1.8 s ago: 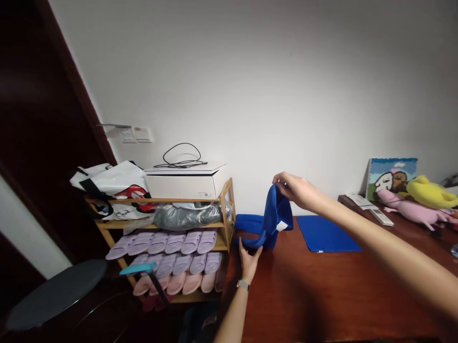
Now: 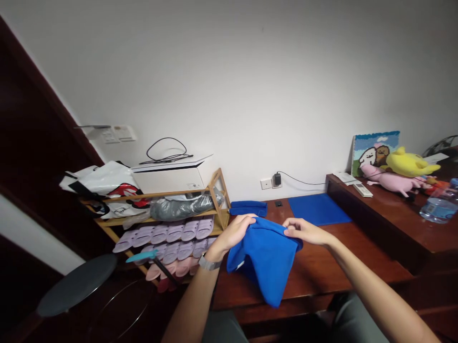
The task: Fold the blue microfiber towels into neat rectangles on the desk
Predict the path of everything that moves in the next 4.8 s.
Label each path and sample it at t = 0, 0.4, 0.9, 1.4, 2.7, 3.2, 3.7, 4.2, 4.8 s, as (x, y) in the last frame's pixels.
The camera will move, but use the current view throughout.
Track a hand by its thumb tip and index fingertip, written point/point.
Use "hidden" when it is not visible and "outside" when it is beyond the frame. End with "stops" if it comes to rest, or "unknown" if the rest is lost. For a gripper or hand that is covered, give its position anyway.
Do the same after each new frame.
blue microfiber towel: (270, 255) (274, 256) (269, 251) (252, 259) (290, 268) stops
left hand: (252, 218)/(257, 218) (262, 218)/(271, 218) (260, 204)/(262, 203) (199, 210)/(195, 208) (228, 246)/(228, 242) (238, 245)/(236, 237) stops
right hand: (284, 233)/(284, 235) (286, 229)/(280, 226) (291, 238)/(297, 238) (326, 274)/(332, 274) (337, 226)/(334, 226) (327, 234)/(326, 229) (293, 235)/(289, 226) (283, 241)/(282, 232) (331, 237)/(332, 229)

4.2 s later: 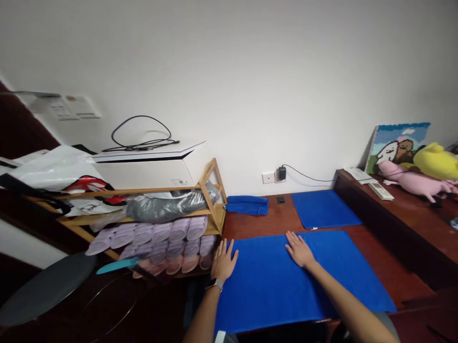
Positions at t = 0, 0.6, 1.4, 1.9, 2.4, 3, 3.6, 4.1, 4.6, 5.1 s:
right hand: (287, 245)/(285, 234) (340, 241)/(339, 231) (256, 254)/(254, 240) (312, 246)/(311, 234) (349, 245)/(350, 235) (276, 243)/(275, 232) (320, 243)/(319, 233) (345, 242)/(345, 232) (330, 236)/(329, 228) (251, 255)/(250, 242)

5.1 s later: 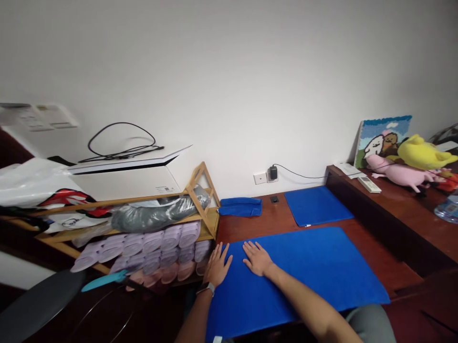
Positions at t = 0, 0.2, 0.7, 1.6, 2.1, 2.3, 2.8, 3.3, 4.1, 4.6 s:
left hand: (230, 256)/(228, 244) (230, 255)/(228, 243) (230, 255)/(227, 242) (232, 255)/(228, 242) (231, 255)/(228, 242) (231, 253)/(228, 241) (232, 289)/(232, 270) (232, 287)/(232, 268) (232, 297)/(234, 277) (232, 297)/(234, 276)
right hand: (245, 258)/(244, 245) (286, 249)/(284, 237) (338, 238)/(338, 228) (275, 249)/(275, 237) (336, 236)/(337, 226) (333, 235)/(334, 226) (236, 291)/(235, 271) (339, 268)/(335, 252) (255, 292)/(253, 270) (335, 276)/(330, 258)

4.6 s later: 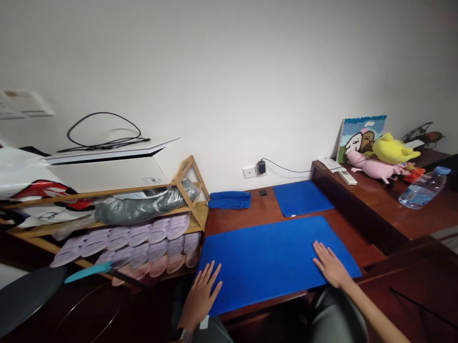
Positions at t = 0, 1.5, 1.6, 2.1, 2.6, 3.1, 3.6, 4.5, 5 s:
left hand: (219, 283)/(221, 264) (216, 245)/(213, 235) stops
right hand: (313, 260)/(310, 244) (315, 224)/(317, 216) (315, 224)/(318, 216) (267, 233)/(268, 222) (283, 233)/(284, 223) (318, 226)/(321, 218) (235, 242)/(236, 231) (318, 224)/(321, 217) (242, 238)/(242, 227)

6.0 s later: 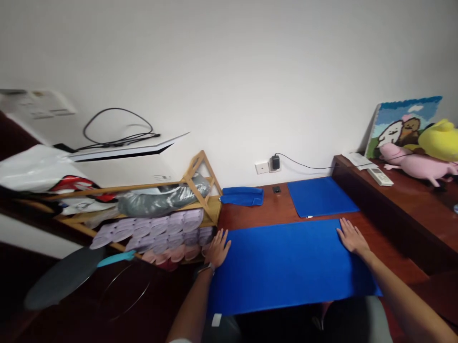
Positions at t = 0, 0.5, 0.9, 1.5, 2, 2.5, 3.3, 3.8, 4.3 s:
left hand: (229, 240)/(227, 230) (233, 257)/(233, 242) (235, 260)/(236, 246) (234, 258)/(235, 244) (227, 241)/(227, 231) (232, 241)/(231, 229) (230, 239)/(230, 228) (348, 287)/(348, 281) (385, 298)/(392, 297)
right hand: (338, 229)/(341, 220) (275, 248)/(275, 234) (241, 261)/(243, 245) (344, 234)/(345, 224) (309, 233)/(307, 221) (259, 240)/(260, 227) (342, 220)/(338, 215) (344, 216)/(340, 216) (344, 217)/(341, 216)

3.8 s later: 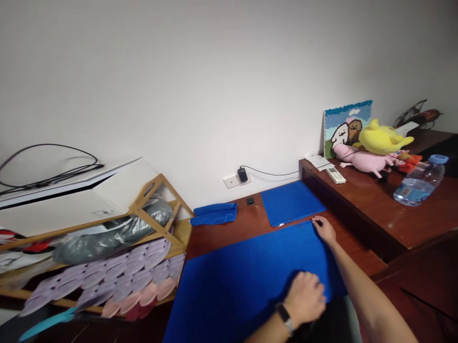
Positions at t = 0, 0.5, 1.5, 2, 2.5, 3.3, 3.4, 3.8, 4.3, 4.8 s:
blue microfiber towel: (256, 281) (260, 282) (208, 319) (214, 306) (197, 321) (141, 332) (162, 333) (230, 315) (231, 285) (232, 286)
left hand: (319, 297)/(319, 291) (355, 302)/(361, 298) outside unknown
right hand: (314, 220)/(311, 220) (314, 221)/(312, 220) (189, 269)/(186, 271) (190, 271)/(185, 276) (183, 270)/(178, 274) (214, 232)/(220, 223) (225, 229)/(231, 219) (267, 208)/(271, 199) (219, 252)/(215, 248) (274, 294)/(270, 275)

